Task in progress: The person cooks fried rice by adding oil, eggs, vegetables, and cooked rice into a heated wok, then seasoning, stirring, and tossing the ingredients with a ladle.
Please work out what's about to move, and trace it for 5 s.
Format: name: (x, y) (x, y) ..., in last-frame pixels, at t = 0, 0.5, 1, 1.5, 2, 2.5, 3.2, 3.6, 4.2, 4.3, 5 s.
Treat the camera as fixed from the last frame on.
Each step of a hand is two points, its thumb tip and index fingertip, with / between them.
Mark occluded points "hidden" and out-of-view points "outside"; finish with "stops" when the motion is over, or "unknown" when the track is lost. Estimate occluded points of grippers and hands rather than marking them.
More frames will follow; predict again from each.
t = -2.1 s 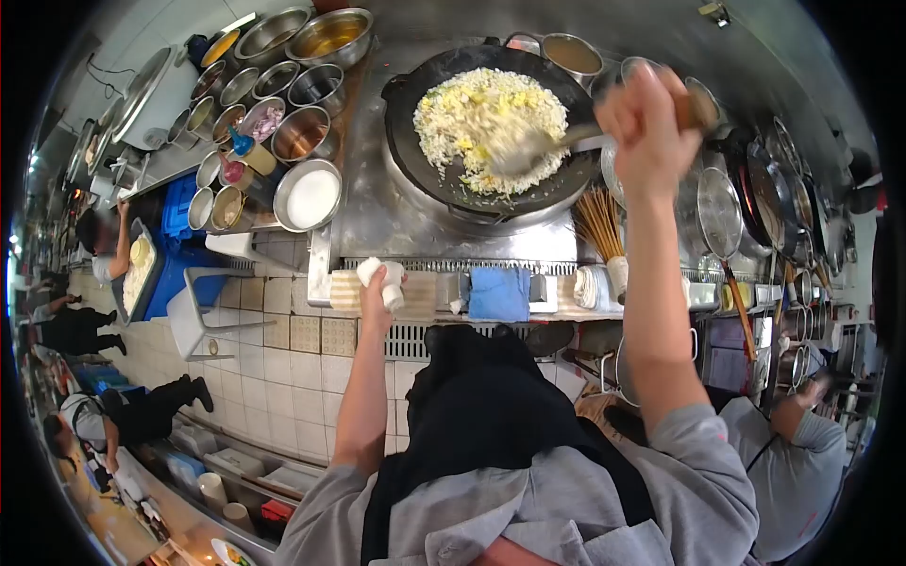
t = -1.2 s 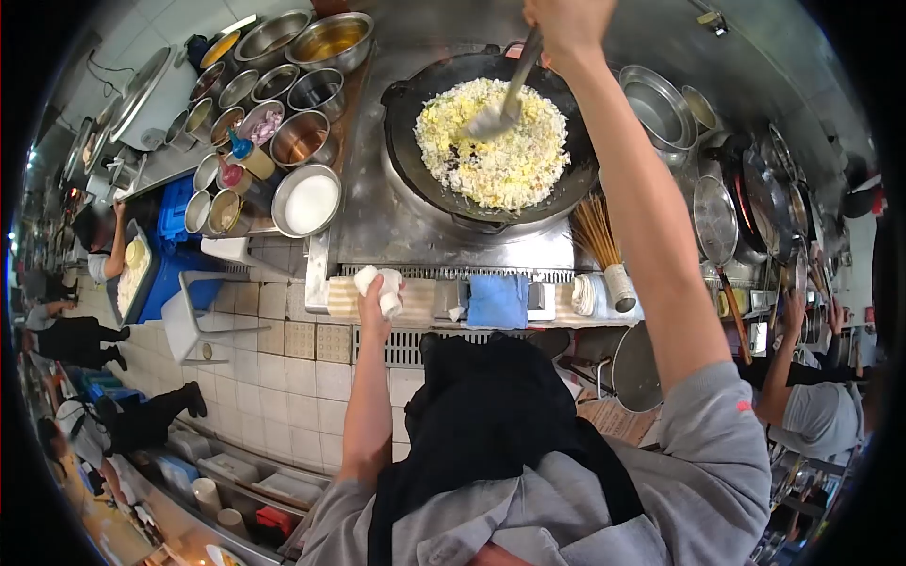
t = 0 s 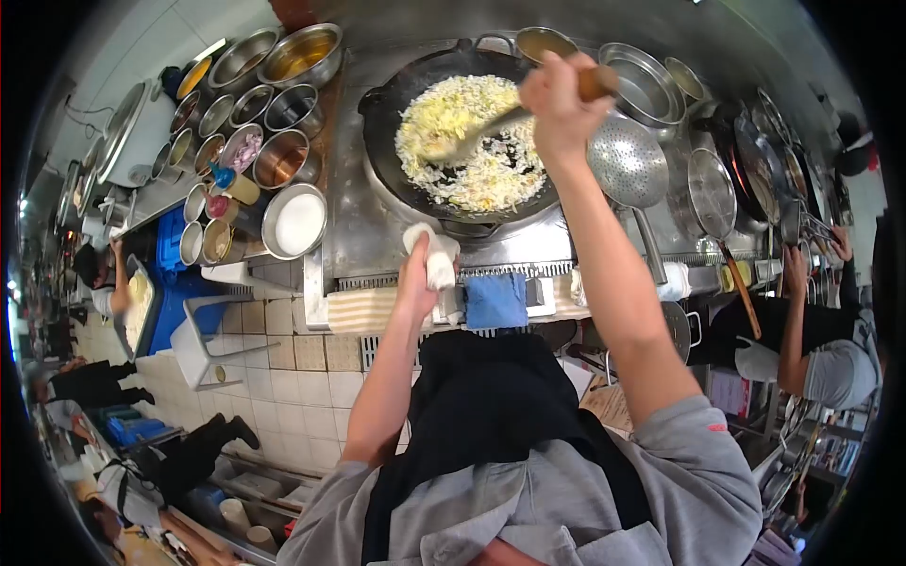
steel ladle with wooden handle: (507, 119) (574, 141) (588, 107) (560, 142) (554, 110) (526, 127) (499, 112) (498, 78) (531, 96) (536, 98) (592, 115)
large black wok: (467, 137) (473, 174) (469, 212) (473, 179) (476, 164) (468, 133) (474, 138) stops
white cloth: (432, 256) (455, 278) (438, 328) (447, 265) (455, 277) (440, 225) (400, 300) stops
egg fried rice: (470, 143) (474, 160) (479, 166) (471, 185) (477, 151) (456, 148) (478, 137) (480, 133) (475, 139) (481, 140) (498, 144)
left hand: (419, 233)/(441, 238) (454, 258)/(458, 254) (445, 306)/(449, 304) (451, 260)/(453, 262) (458, 270)/(461, 268) (445, 211)/(449, 215) (415, 322)/(387, 284) (417, 367)/(396, 344) (521, 358)/(519, 342) (532, 352)/(531, 335) (545, 347)/(542, 322)
right hand: (558, 45)/(567, 72) (677, 70)/(677, 95) (733, 19)/(720, 50) outside/(672, 30) (638, 0)/(637, 24) (569, 69)/(584, 99) (499, 44)/(526, 73) outside/(492, 3) (594, 31)/(599, 61) (603, 33)/(614, 63) (651, 36)/(659, 72)

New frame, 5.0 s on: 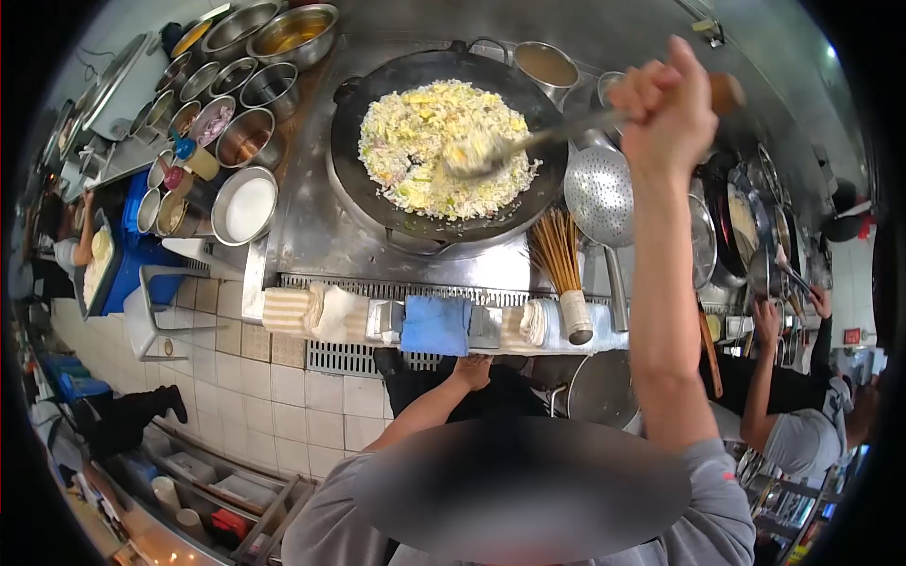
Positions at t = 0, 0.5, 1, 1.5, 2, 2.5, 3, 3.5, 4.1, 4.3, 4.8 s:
steel ladle with wooden handle: (569, 130) (544, 151) (508, 129) (468, 91) (552, 131) (468, 125) (518, 143) (555, 127) (560, 136) (544, 123) (555, 87)
large black wok: (449, 147) (449, 147) (449, 147) (449, 147) (449, 147) (449, 147) (443, 145) (438, 176) (413, 212) (432, 175) (423, 185)
blue cloth: (436, 324) (436, 324) (436, 324) (436, 324) (432, 322) (346, 276) (421, 249) (394, 318) (382, 344) (384, 323) (373, 344)
egg fried rice: (446, 150) (451, 156) (436, 164) (417, 166) (397, 147) (410, 145) (432, 151) (415, 174) (393, 159) (404, 152) (394, 137)
left hand: (488, 378)/(489, 351) (486, 373)/(490, 352) (486, 369)/(491, 347) (501, 385)/(503, 366) (439, 352)/(443, 334) (348, 278)/(359, 271) (432, 257)/(419, 254) (424, 335)/(394, 332) (413, 355)/(376, 353) (415, 344)/(387, 341) (409, 348)/(379, 343)
right hand: (660, 46)/(662, 90) (650, 91)/(635, 137) (552, 42)/(570, 86) outside/(479, 15) (607, 10)/(627, 48) (561, 60)/(565, 99) (644, 108)/(637, 130) (709, 63)/(698, 89) (735, 34)/(721, 68) (720, 35)/(703, 66) outside/(728, 9)

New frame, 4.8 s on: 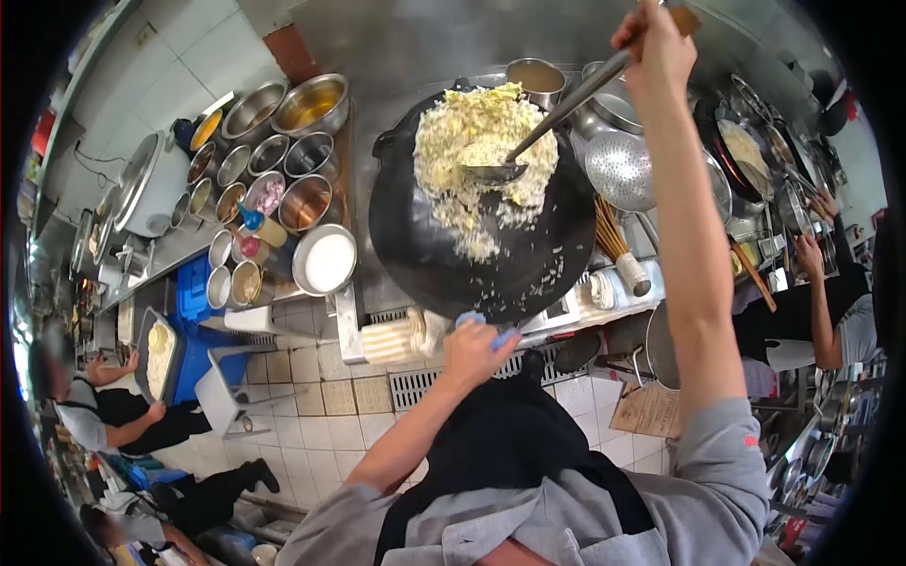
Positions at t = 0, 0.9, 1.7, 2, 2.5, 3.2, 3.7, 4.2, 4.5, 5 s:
steel ladle with wooden handle: (573, 102) (550, 124) (557, 169) (574, 181) (519, 121) (493, 107) (486, 118) (452, 124) (468, 92) (518, 127)
large black wok: (481, 202) (484, 166) (482, 166) stops
blue cloth: (488, 330) (483, 246) stops
left hand: (516, 327)/(490, 332) (509, 252)/(486, 258) stops
right hand: outside/(654, 13) (572, 71)/(584, 99) (597, 113)/(604, 140) (594, 127)/(608, 157) (520, 52)/(534, 80) (479, 32)/(485, 48) (452, 37)/(465, 52) (435, 64)/(451, 76) (466, 22)/(473, 32) (551, 60)/(556, 80)

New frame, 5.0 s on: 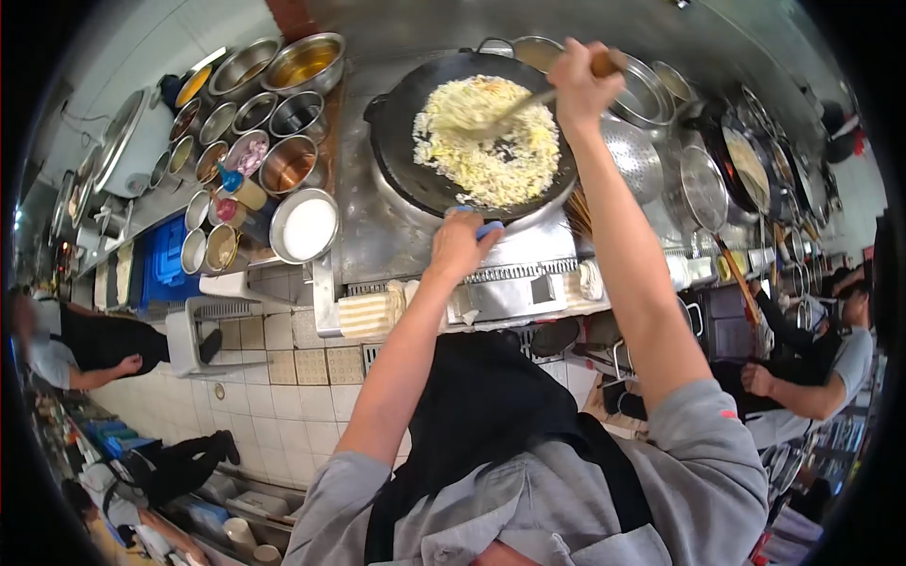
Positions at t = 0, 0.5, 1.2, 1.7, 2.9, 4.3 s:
steel ladle with wooden handle: (531, 102) (566, 141) (585, 115) (599, 81) (541, 127) (535, 209)
large black wok: (474, 139) (483, 168) (496, 163) (487, 173) (486, 137) (486, 136)
blue cloth: (478, 224) (492, 257) (497, 266) (491, 300) (486, 223) (485, 223)
egg fried rice: (487, 140) (485, 162) (506, 153) (502, 134) (508, 136) (493, 141)
left hand: (498, 232)/(480, 231) (516, 265)/(489, 270) (523, 282)/(496, 291) (519, 303)/(495, 310) (507, 231)/(485, 235) (507, 231)/(484, 233)
right hand: (576, 37)/(579, 58) (657, 75)/(655, 86) (668, 14)/(664, 37) outside/(672, 13) (585, 86)/(588, 115) (544, 282)/(544, 268)

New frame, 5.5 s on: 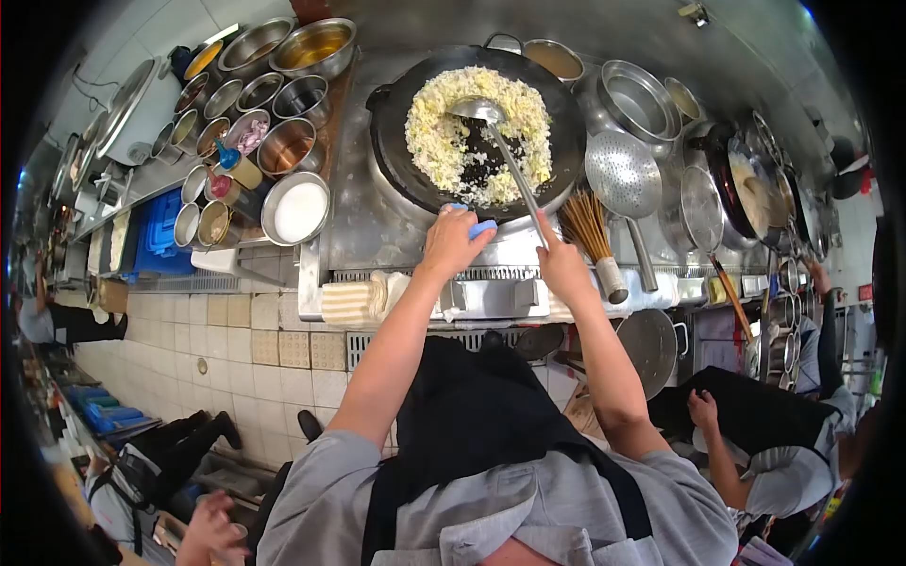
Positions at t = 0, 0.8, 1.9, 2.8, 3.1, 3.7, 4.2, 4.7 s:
steel ladle with wooden handle: (517, 177) (557, 267) (576, 180) (509, 200) (513, 223) (506, 239) (500, 255) (517, 197)
large black wok: (477, 134) (477, 177) (477, 159) (478, 135) stops
blue cloth: (471, 222) (490, 266) (472, 264) (464, 227) stops
egg fried rice: (477, 134) (475, 168) (480, 134) stops
left hand: (491, 232)/(470, 232) (511, 264)/(482, 269) (493, 274)/(465, 282) (430, 420)/(408, 415) (374, 522)/(362, 527) outside outside outside
right hand: (550, 265)/(548, 224) (621, 368)/(614, 314) (625, 309)/(630, 252) (545, 266)/(552, 226) (531, 280)/(543, 236) (450, 290)/(463, 247) (482, 285)/(503, 249) (534, 254)/(552, 225)

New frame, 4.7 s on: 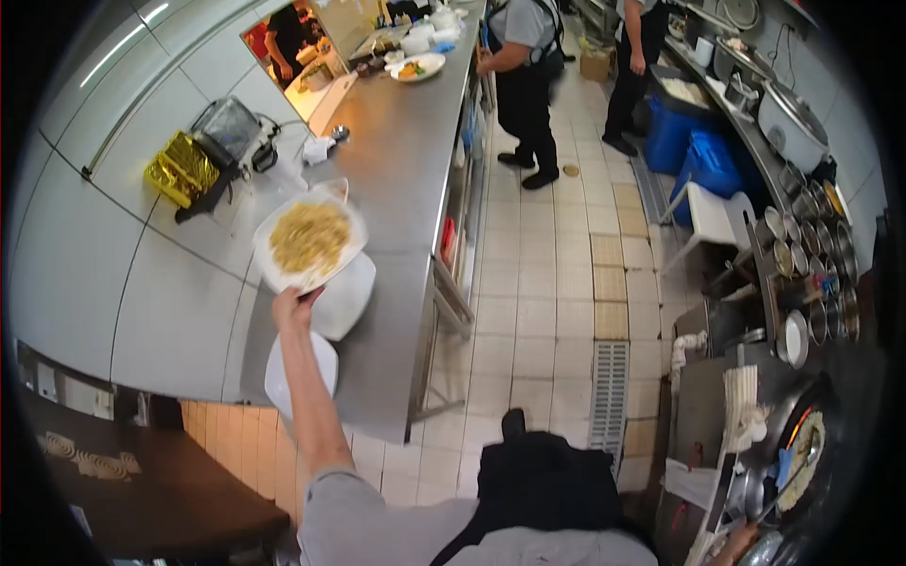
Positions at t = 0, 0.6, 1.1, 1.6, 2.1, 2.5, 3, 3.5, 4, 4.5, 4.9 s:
steel ladle with wooden handle: (781, 492) (786, 509) (801, 497) (788, 524) (792, 516) (793, 515) (792, 518) (781, 499) (774, 505) (776, 509) (797, 489)
white square plate: (310, 242) (807, 367) (836, 449) (843, 446) hidden hidden (829, 385) (569, 288) (386, 212) (403, 207) (403, 207)
left hand: (300, 284)/(299, 271) (783, 338)/(785, 330) (849, 415)/(845, 418) (856, 420)/(853, 420) unknown
right hand: (746, 513)/(759, 519) (743, 537)/(750, 536) (756, 541)/(764, 532) outside (745, 559)/(759, 555) (744, 562)/(759, 557) (751, 558)/(769, 548) (748, 530)/(768, 522) (743, 532)/(760, 524) (741, 542)/(760, 533) (759, 520)/(776, 513)

